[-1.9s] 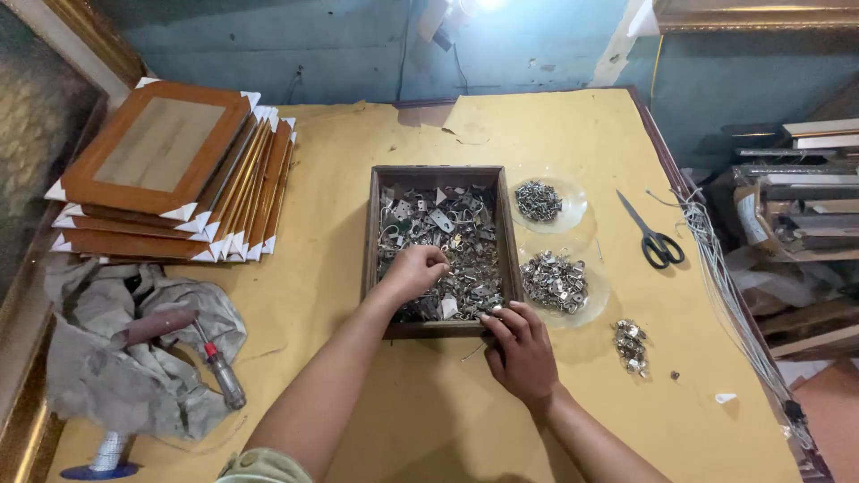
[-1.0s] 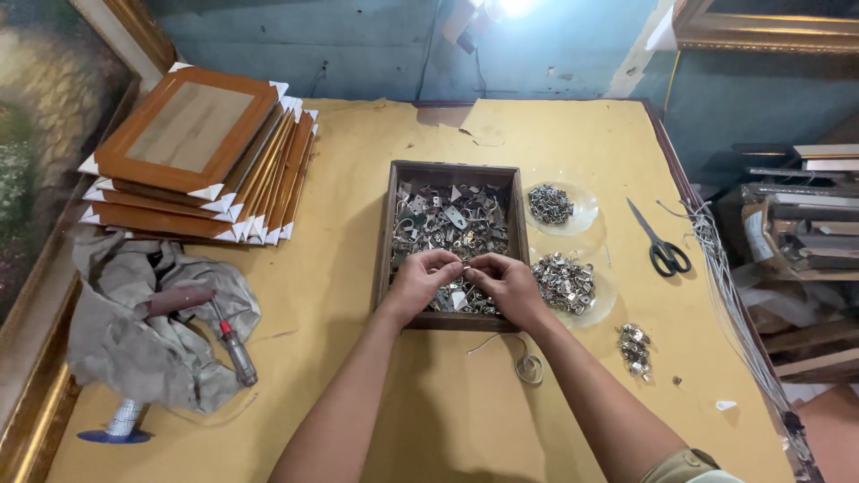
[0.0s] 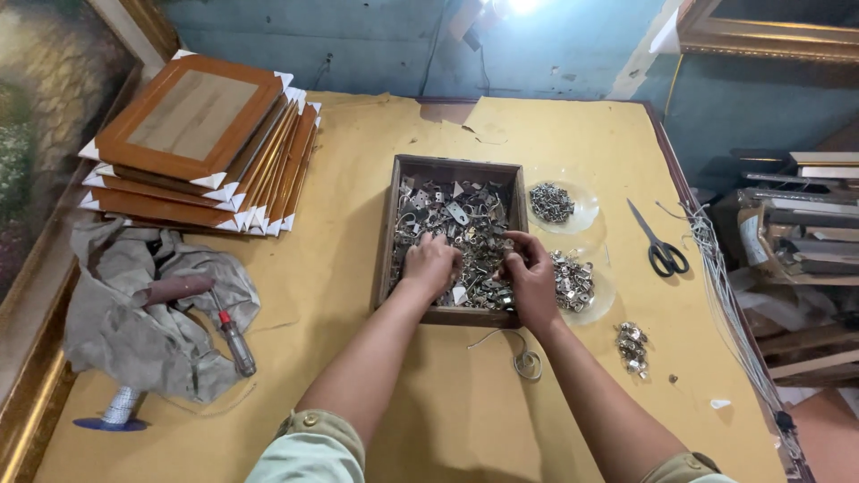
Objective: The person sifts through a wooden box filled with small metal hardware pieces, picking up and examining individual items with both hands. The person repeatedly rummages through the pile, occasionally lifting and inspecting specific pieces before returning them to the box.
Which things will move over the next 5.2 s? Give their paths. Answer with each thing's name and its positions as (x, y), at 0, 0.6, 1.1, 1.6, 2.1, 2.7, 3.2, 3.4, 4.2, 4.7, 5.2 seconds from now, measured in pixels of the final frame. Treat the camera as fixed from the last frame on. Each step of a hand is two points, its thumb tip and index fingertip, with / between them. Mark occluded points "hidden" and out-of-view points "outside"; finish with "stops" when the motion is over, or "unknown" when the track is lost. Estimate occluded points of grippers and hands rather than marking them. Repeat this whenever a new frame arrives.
left hand: (454, 276)/(455, 271) (436, 277)/(439, 278) (464, 279)/(468, 273) (440, 255)/(440, 255) (455, 273)/(454, 272) (455, 269)/(459, 268) (445, 246)/(443, 243) (454, 251)/(450, 239) (488, 267)/(478, 265) (446, 239)/(468, 230) (458, 245)/(468, 238)
right hand: (505, 254)/(503, 235) (507, 249)/(504, 237) (507, 248)/(507, 237) (509, 248)/(508, 236) (508, 247)/(507, 238) (506, 250)/(506, 238) (507, 251)/(506, 240) (503, 250)/(508, 235) (535, 307)/(525, 296) (506, 331)/(508, 308) (505, 331)/(506, 306)

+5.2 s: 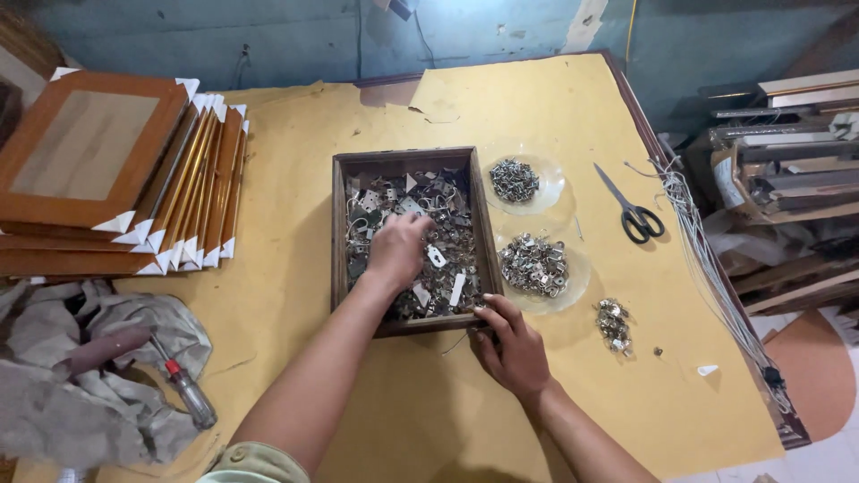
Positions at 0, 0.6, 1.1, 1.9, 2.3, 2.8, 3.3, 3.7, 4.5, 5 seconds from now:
small metal screw: hidden hidden hidden hidden hidden hidden hidden (452, 298) (517, 201) hidden
left hand: (421, 243)/(430, 234) (445, 279)/(441, 275) (464, 300)/(459, 285) (428, 257)/(435, 254) (434, 267)/(437, 264) (431, 274)/(431, 268) (450, 309)/(443, 288) (453, 305)/(455, 300) (516, 211)/(522, 196) (461, 264)/(464, 256)

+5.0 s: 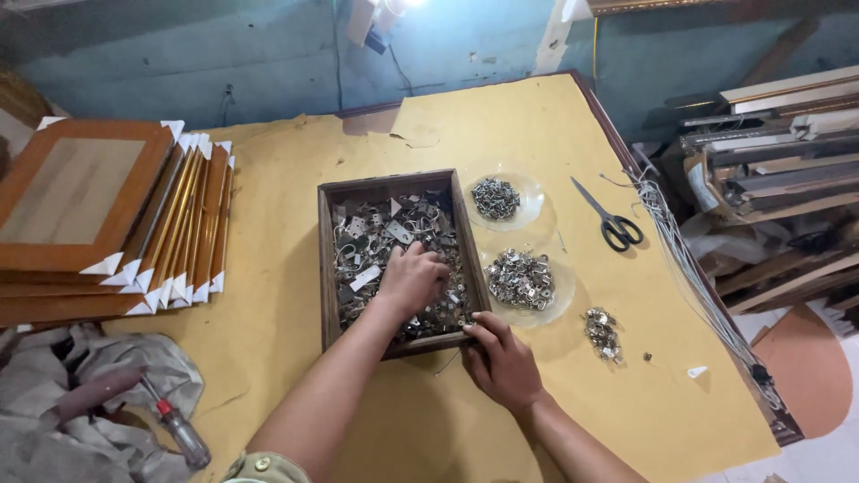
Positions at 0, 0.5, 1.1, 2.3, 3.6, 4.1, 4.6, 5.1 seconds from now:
left hand: (448, 282)/(451, 275) (445, 299)/(445, 285) (434, 272)/(437, 274) (432, 269)/(428, 273) (520, 254)/(521, 245) (472, 269)/(463, 249) (420, 269)/(411, 259) (424, 277)/(422, 264)

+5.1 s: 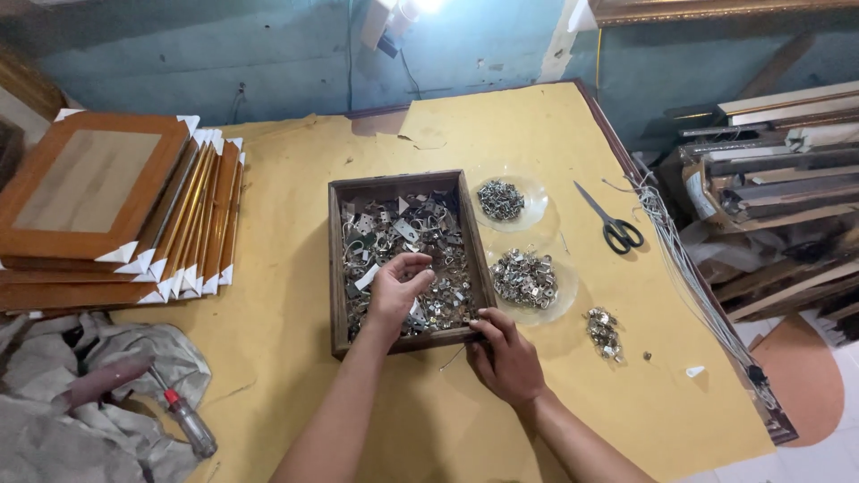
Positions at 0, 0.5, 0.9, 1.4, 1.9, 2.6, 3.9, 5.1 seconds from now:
small silver metal clip: (431, 266) (427, 263) (478, 249) hidden hidden hidden hidden hidden
left hand: (434, 273)/(432, 261) (431, 270)/(425, 256) (476, 253)/(478, 245) (445, 263)/(440, 258) (456, 277)/(466, 239) (444, 261)/(461, 232) (432, 256)/(426, 249) (436, 237)/(434, 229)

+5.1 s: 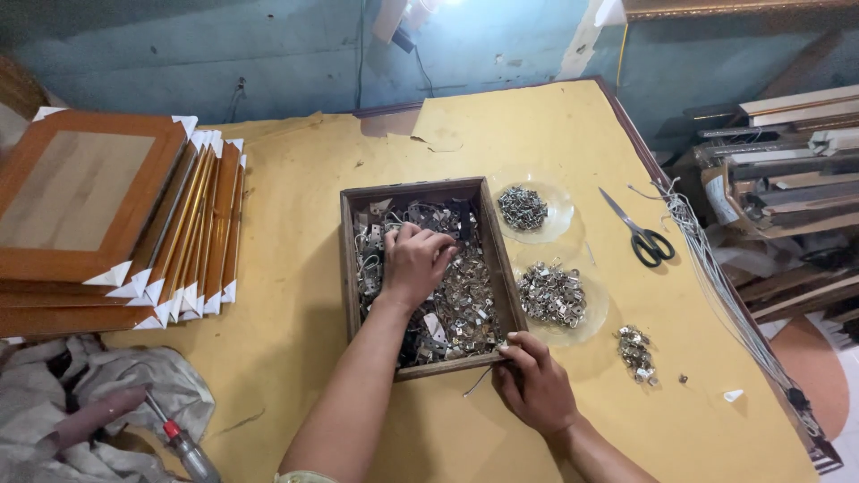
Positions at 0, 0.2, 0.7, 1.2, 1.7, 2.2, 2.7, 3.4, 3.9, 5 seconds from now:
left hand: (457, 251)/(454, 242) (461, 283)/(462, 265) (463, 280)/(468, 269) (449, 275)/(472, 269) (429, 234)/(431, 233) (415, 293)/(423, 286) (415, 309)/(418, 305) (417, 312)/(421, 302) (405, 309)/(409, 304) (412, 312)/(413, 308)
right hand: (501, 370)/(505, 347) (502, 371)/(506, 348) (503, 371)/(506, 348) (503, 372)/(507, 349) (505, 371)/(508, 348) (506, 375)/(510, 347) (477, 288)/(471, 286) (472, 297)/(476, 304) (472, 267)/(466, 263) (443, 279)/(443, 275)

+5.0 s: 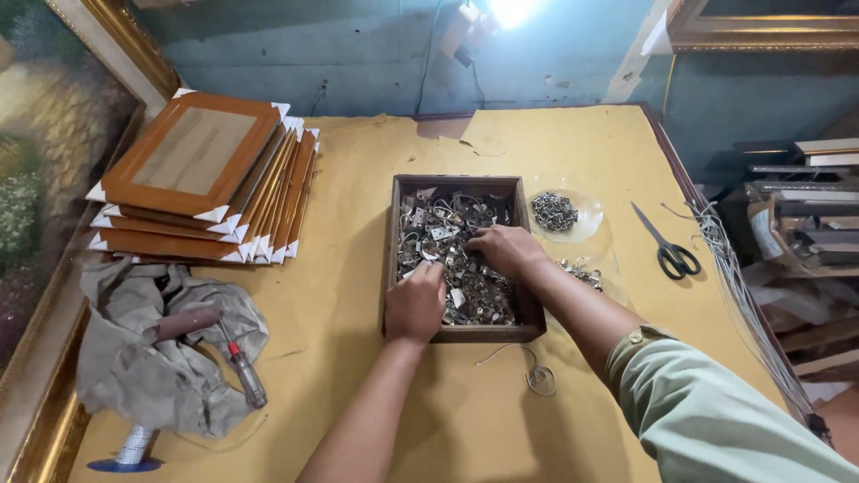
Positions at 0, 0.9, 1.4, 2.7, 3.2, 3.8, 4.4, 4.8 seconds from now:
right hand: (472, 259)/(472, 255) (484, 247)/(482, 242) (487, 272)/(486, 262) (474, 287)/(467, 259) (490, 272)/(466, 260) (482, 259)/(472, 255) stops

